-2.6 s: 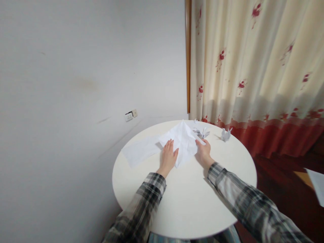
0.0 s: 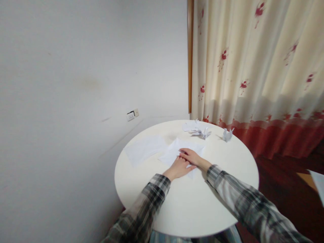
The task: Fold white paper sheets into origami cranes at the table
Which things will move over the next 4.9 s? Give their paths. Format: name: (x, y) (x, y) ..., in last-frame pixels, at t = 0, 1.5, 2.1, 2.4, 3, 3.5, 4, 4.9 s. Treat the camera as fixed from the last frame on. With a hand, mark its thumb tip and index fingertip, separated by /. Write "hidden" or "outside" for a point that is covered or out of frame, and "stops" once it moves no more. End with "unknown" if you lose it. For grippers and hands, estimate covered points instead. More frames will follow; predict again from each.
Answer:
creased white paper sheet: (184, 154) (187, 163) (187, 170) (187, 170) (186, 171) (187, 171) (188, 171) (187, 167)
left hand: (195, 167)/(192, 161) (184, 156)/(181, 156) (182, 155)/(182, 154) (183, 157)/(182, 151) (183, 156)/(182, 149) (183, 156)/(183, 150) (188, 159)/(184, 152) (185, 158)/(187, 155)
right hand: (179, 154)/(178, 151) (188, 150)/(189, 152) (185, 153)/(184, 154) (185, 154)/(182, 152) (184, 153)/(181, 150) stops

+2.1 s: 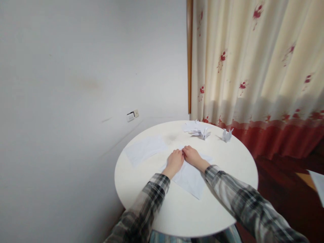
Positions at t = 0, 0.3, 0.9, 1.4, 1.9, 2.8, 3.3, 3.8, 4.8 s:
creased white paper sheet: (186, 170) (187, 170) (186, 171) (186, 171) (188, 171) (186, 167) (187, 167) (188, 167) (186, 160)
left hand: (182, 155)/(182, 155) (183, 157)/(182, 151) (183, 156)/(182, 150) (183, 157)/(182, 151) (188, 159)/(184, 152) (185, 158)/(186, 155) (184, 158)/(184, 151) (179, 155)/(176, 150) (171, 150)/(171, 150)
right hand: (185, 153)/(183, 154) (184, 154)/(182, 152) (183, 153)/(180, 150) (184, 153)/(180, 149) (185, 152)/(181, 147) (184, 151)/(181, 148) (184, 159)/(184, 150) (195, 153)/(196, 146) (203, 146)/(203, 143)

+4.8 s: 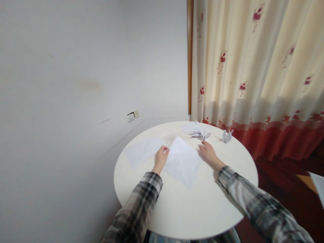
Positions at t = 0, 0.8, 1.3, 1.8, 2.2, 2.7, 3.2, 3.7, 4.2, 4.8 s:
creased white paper sheet: (183, 161) (151, 151) (146, 151) stops
white origami crane: (204, 135) (204, 135) (204, 135) (202, 135) (198, 131) (178, 147) (179, 146) (181, 152) (179, 150) (178, 151)
left hand: (168, 150)/(168, 150) (155, 147)/(150, 140) (174, 154)/(175, 153) (174, 154)/(175, 152) (173, 154)/(174, 150) (172, 149)/(175, 146) (178, 150)/(178, 150) (177, 155)/(180, 152) (177, 151)/(178, 151) (175, 149)/(176, 148)
right hand: (201, 147)/(201, 143) (201, 148)/(201, 145) (197, 146)/(198, 140) (196, 145)/(200, 141) (197, 141)/(197, 136) (184, 148)/(182, 152) (183, 148)/(182, 151) (181, 153)/(185, 151) (182, 151)/(183, 148) (180, 153)/(180, 150)

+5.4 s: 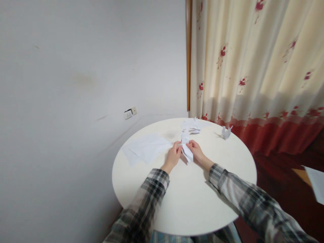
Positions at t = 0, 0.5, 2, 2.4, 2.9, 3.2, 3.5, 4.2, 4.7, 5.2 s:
white origami crane: (186, 147) (185, 147) (181, 151) (181, 151) (181, 152) (181, 152) (184, 147) stops
left hand: (181, 147)/(182, 144) (188, 155)/(184, 144) (171, 142)/(169, 141) (171, 142)/(170, 142) (169, 142)/(169, 142) (169, 142)/(168, 138) (177, 144)/(179, 146) (182, 148)/(180, 152) (182, 146)/(181, 148) (182, 145)/(180, 147)
right hand: (186, 144)/(188, 145) (187, 144)/(188, 144) (183, 151)/(183, 151) (183, 152)/(183, 151) (182, 152)/(183, 152) (183, 152)/(183, 151) (185, 146)/(185, 146) (182, 148)/(184, 152) (185, 145)/(185, 145) (185, 146)/(186, 147)

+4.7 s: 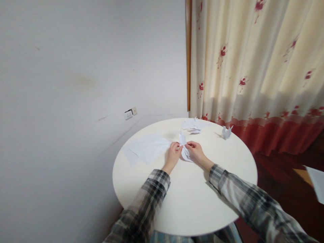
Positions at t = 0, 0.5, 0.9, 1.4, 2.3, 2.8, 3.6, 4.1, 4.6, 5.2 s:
white origami crane: (184, 147) (184, 148) (186, 146) (190, 143) (192, 140) (191, 141) (192, 141) (186, 146) stops
left hand: (183, 147)/(181, 148) (182, 146)/(180, 148) (185, 147)/(182, 148) (188, 150)/(186, 150) (185, 149)/(184, 150) (188, 149)/(186, 145) (187, 151)/(190, 148) (183, 146)/(181, 144) (182, 147)/(183, 142) (179, 146)/(182, 144)
right hand: (185, 145)/(185, 145) (185, 146)/(186, 147) (186, 145)/(188, 146) (192, 142)/(191, 142) (195, 138)/(195, 141) (194, 138)/(196, 141) (195, 138)/(197, 141) (189, 144)/(192, 146) (186, 145)/(189, 145) (187, 146)/(188, 143)

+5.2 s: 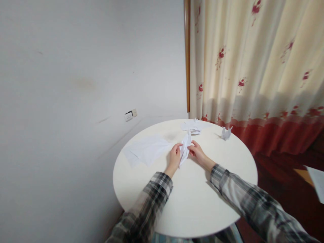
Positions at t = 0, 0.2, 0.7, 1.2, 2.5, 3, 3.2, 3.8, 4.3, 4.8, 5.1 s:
left hand: (179, 148)/(182, 146) (183, 149)/(183, 147) (185, 149)/(183, 147) (181, 148)/(178, 144) (181, 148)/(178, 151) (180, 149)/(179, 151) (180, 149)/(179, 151) (181, 148)/(180, 151) (180, 148)/(178, 149) (181, 149)/(179, 147) (178, 146)/(180, 146)

